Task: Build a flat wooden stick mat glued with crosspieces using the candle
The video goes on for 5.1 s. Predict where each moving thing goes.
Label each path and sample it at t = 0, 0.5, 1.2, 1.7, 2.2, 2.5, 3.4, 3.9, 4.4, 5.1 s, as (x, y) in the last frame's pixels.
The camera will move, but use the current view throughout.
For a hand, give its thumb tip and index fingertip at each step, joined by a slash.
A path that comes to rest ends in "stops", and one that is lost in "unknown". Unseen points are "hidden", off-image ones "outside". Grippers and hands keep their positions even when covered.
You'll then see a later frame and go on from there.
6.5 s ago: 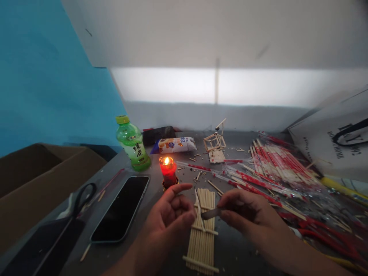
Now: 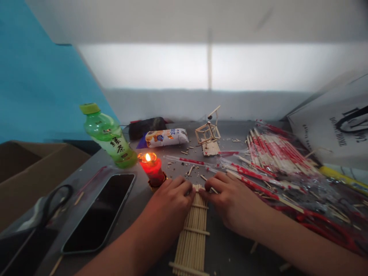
flat wooden stick mat: (193, 232) (193, 232) (193, 232) (193, 232) (193, 232) (193, 232) (193, 223) (190, 221) (191, 218) (200, 221)
left hand: (190, 203)/(196, 199) (187, 201)/(196, 199) (192, 200)/(201, 196) (191, 201)/(200, 194) (183, 198)/(197, 197) (186, 198)/(197, 197) (198, 208)/(195, 179) (200, 214)/(193, 186) (204, 204)/(209, 183) (207, 193)/(206, 187)
right hand: (210, 200)/(202, 200) (222, 174)/(215, 171) (211, 198)/(205, 203) (213, 198)/(205, 201) (210, 199)/(207, 200) (207, 200)/(203, 202) (215, 186)/(207, 186) (219, 183)/(210, 179) (221, 180)/(209, 172) (211, 193)/(209, 188)

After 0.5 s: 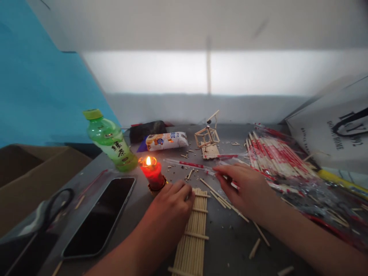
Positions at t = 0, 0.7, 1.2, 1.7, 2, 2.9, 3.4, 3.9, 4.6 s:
flat wooden stick mat: (193, 234) (193, 234) (193, 234) (193, 234) (193, 234) (192, 228) (189, 225) (190, 222) (199, 225)
left hand: (186, 205)/(196, 203) (191, 205)/(200, 200) (190, 206)/(199, 198) (182, 202)/(196, 201) (185, 202)/(196, 202) (197, 212)/(194, 183) (199, 219)/(192, 190) (203, 209)/(208, 188) (206, 198)/(205, 191)
right hand: (220, 178)/(214, 176) (209, 203)/(204, 208) (212, 203)/(204, 205) (208, 203)/(206, 204) (206, 205)/(202, 206) (214, 190)/(205, 190) (218, 187)/(209, 183) (220, 184)/(208, 176) (209, 198)/(208, 192)

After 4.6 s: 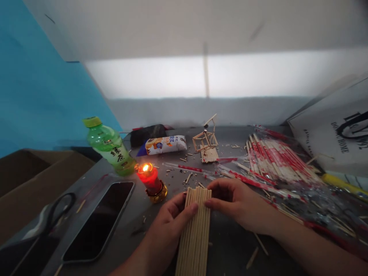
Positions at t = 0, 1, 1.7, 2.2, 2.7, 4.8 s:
flat wooden stick mat: (195, 232) (199, 234) (200, 234) (200, 239) (201, 245) (200, 245)
left hand: (201, 204)/(202, 197) (203, 205)/(202, 197) (201, 204)/(197, 195) (193, 214)/(200, 202) (199, 222)/(208, 206) (204, 221)/(208, 204)
right hand: (205, 204)/(204, 199) (204, 203)/(206, 196) (204, 197)/(204, 190) (207, 200)/(203, 200) (210, 200)/(202, 205) unknown

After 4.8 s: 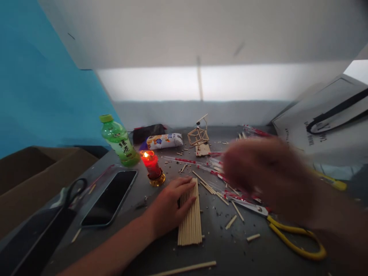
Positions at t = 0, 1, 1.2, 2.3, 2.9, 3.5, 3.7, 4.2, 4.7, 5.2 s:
left hand: (193, 195)/(198, 184) (194, 199)/(199, 185) (194, 199)/(199, 186) (194, 199)/(199, 186) (194, 199)/(199, 185) (194, 200)/(198, 185) (194, 200)/(198, 186) (194, 199)/(199, 186) (194, 197)/(196, 183) (198, 206)/(198, 181)

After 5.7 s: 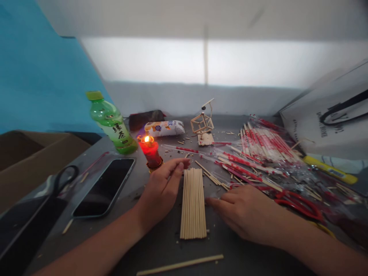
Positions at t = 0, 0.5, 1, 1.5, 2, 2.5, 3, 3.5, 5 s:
long wooden stick: (181, 264) (203, 267) (196, 190) (180, 210) (181, 207) stops
long wooden stick: (210, 175) (210, 175) (210, 175) (210, 175) (220, 170) (219, 171) (224, 163) (223, 159) (207, 210)
left hand: (184, 165)/(191, 162) (187, 167)/(192, 165) (177, 155)/(192, 167) (183, 156)/(181, 153) (186, 168)/(187, 164) (188, 178)/(187, 170) (185, 179)/(186, 173) (189, 180)/(187, 174) (194, 235)/(192, 182)
right hand: (221, 210)/(210, 205) (216, 266)/(222, 263) (233, 211)/(230, 210) (232, 186)/(230, 189) (235, 187)/(230, 186) (230, 184)/(228, 186) (235, 173)/(232, 174) (231, 170)/(228, 172) (206, 210)/(199, 183)

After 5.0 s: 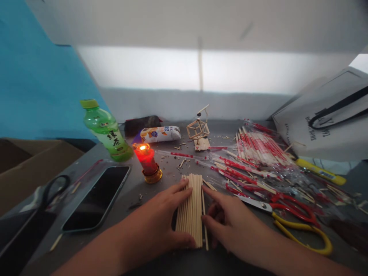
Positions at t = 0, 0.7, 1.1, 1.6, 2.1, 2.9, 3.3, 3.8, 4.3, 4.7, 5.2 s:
long wooden stick: (177, 214) (177, 214) (177, 214) (177, 214) (177, 214) (177, 214) (178, 212) (176, 211) (164, 184) (169, 168) (172, 221)
long wooden stick: (205, 217) (203, 217) (202, 211) (204, 206) (206, 205) (221, 206) (185, 220) (185, 225) (185, 229) (185, 231) (189, 229)
left hand: (192, 245)/(189, 188) (191, 248)/(192, 188) (189, 247)/(192, 188) (187, 250)/(191, 187) (182, 192)/(180, 196) (186, 215)/(175, 210) (185, 212)/(174, 222) (179, 215)/(173, 220) (167, 183)/(165, 186) (160, 165)/(161, 168) (176, 178)/(171, 192)
right hand: (203, 218)/(196, 189) (204, 231)/(194, 197) (206, 256)/(196, 197) (208, 250)/(196, 203) (223, 220)/(198, 210) (219, 209)/(213, 209) (201, 234)/(192, 239) (204, 236)/(183, 230) (206, 241)/(189, 241) (206, 243)/(186, 236) (214, 234)/(192, 232)

